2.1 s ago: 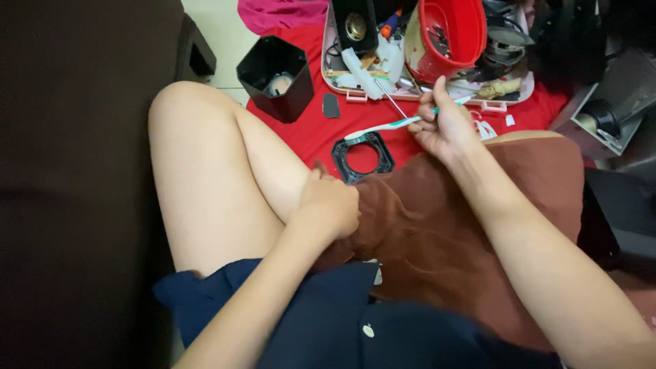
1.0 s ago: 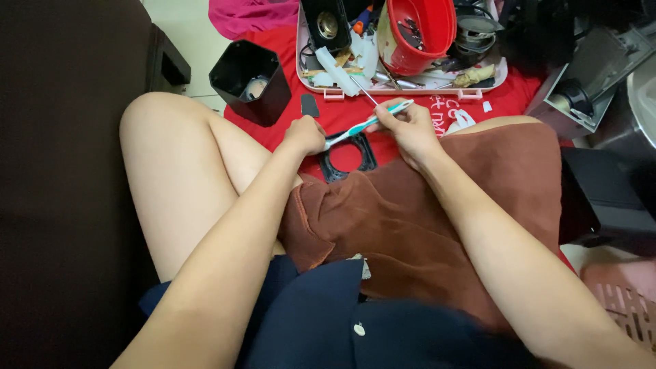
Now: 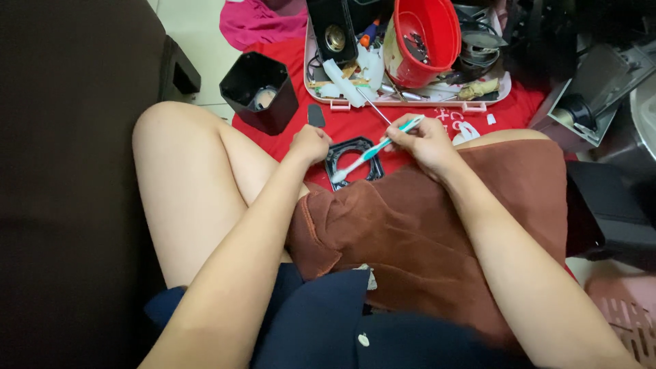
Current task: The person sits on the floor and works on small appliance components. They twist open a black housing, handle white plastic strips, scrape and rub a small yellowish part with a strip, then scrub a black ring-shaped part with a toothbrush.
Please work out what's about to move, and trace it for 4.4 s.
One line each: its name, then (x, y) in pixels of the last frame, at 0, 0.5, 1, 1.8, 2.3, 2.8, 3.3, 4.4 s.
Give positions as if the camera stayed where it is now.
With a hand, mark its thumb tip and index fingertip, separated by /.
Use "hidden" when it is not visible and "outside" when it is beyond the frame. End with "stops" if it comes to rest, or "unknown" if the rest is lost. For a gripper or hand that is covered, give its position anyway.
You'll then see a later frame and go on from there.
white and teal toothbrush: (378, 148) (377, 143) (392, 128) stops
right hand: (389, 130)/(390, 129) (390, 126)/(390, 126) (409, 112)/(407, 115) (413, 113)/(414, 115) (419, 110)/(419, 111) (418, 112)/(417, 112) stops

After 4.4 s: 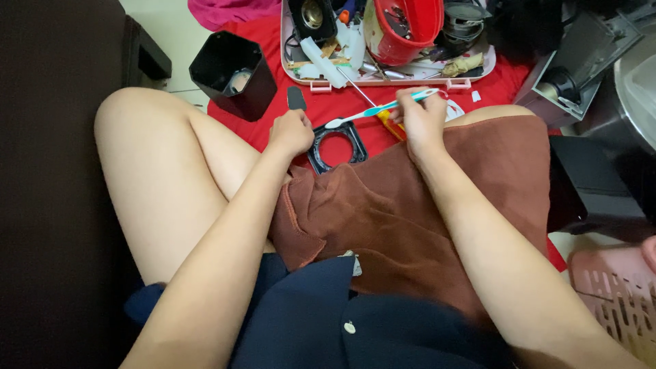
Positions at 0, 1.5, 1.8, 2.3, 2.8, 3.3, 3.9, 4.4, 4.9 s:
white and teal toothbrush: (382, 108) (397, 98) (389, 98) (384, 102) (391, 96) (393, 92) (391, 93) (392, 95) (397, 95)
black ring-shaped plastic frame: (336, 149) (334, 131) (330, 133) (334, 137) (334, 126) (321, 111) (326, 116) (334, 119) (339, 121)
left hand: (304, 127)/(310, 131) (301, 118)/(304, 117) (298, 118)/(302, 117) (302, 119)/(306, 119) (297, 116)/(300, 116) (285, 116)/(290, 116) (291, 119)/(295, 119) (298, 119)/(304, 122) (302, 121)/(308, 122)
right hand: (403, 94)/(400, 95) (425, 84)/(434, 81) (415, 82)/(422, 79) (407, 85)/(413, 82) (416, 80)/(423, 79) (419, 78)/(426, 78) (417, 78)/(423, 79) (418, 80)/(424, 79) (429, 82)/(433, 83)

